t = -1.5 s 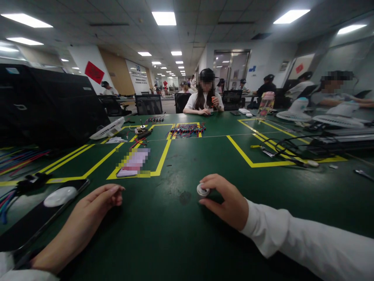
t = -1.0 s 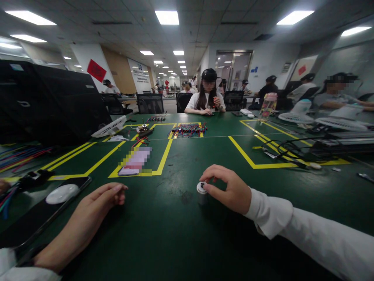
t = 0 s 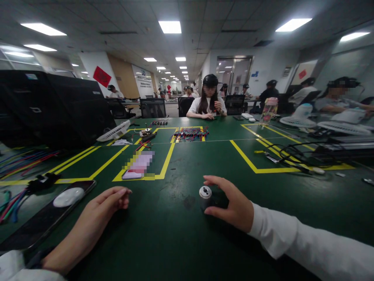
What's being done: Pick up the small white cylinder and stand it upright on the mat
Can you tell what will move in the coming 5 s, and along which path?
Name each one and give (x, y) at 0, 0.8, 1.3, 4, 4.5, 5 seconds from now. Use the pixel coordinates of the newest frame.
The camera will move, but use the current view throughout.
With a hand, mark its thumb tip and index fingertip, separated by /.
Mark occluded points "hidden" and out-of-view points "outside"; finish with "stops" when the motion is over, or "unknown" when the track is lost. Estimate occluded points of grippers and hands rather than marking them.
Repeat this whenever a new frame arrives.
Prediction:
small white-topped metal cylinder: (205, 197) (280, 190) (341, 185) stops

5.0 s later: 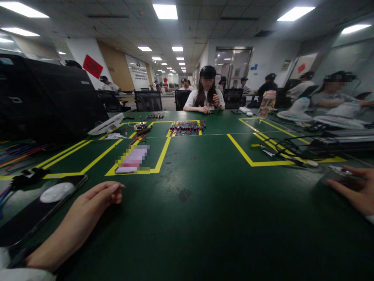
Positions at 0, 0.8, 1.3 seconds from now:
small white-topped metal cylinder: (334, 176) (206, 192) (207, 193)
right hand: (324, 180)/(343, 172) (211, 203)/(210, 173) (221, 182)/(219, 180)

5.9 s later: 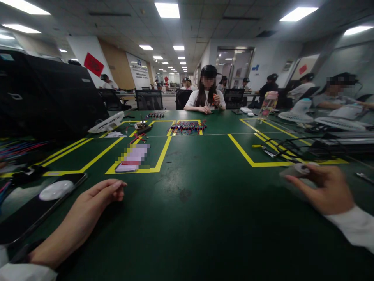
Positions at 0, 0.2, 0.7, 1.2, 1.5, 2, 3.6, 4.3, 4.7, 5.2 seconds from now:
small white-topped metal cylinder: hidden (224, 186) (201, 195) (201, 195) (201, 195) (217, 178) (327, 175) stops
tiny dark metal gear: hidden (229, 180) (201, 189) (208, 196) (212, 200) (214, 200) hidden hidden hidden hidden

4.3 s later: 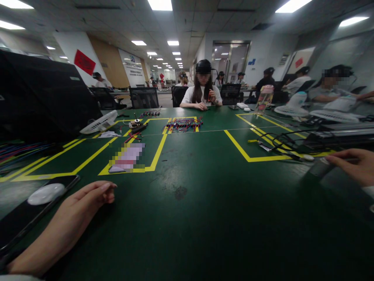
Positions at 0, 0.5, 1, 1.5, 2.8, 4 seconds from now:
small white-topped metal cylinder: (321, 167) (321, 167) (321, 167) (324, 167) (305, 163) (335, 168)
right hand: (326, 159)/(334, 158) (323, 157)/(334, 158) (325, 156)/(337, 158) (318, 171)/(334, 161) (299, 170)/(310, 158) (207, 179)/(206, 178)

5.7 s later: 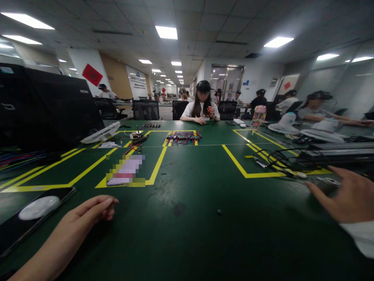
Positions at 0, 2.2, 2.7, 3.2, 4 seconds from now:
small white-topped metal cylinder: (325, 187) (325, 187) hidden hidden (200, 202)

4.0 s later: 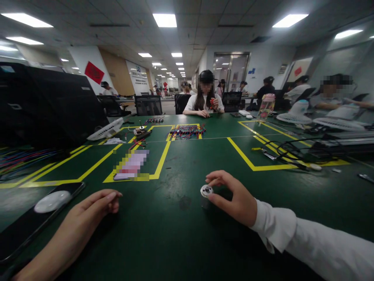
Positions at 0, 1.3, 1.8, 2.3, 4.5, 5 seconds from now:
small white-topped metal cylinder: (206, 196) (246, 169) (290, 174) (349, 180) (349, 180) (283, 188)
right hand: (210, 197)/(208, 178) (247, 177)/(248, 160) unknown

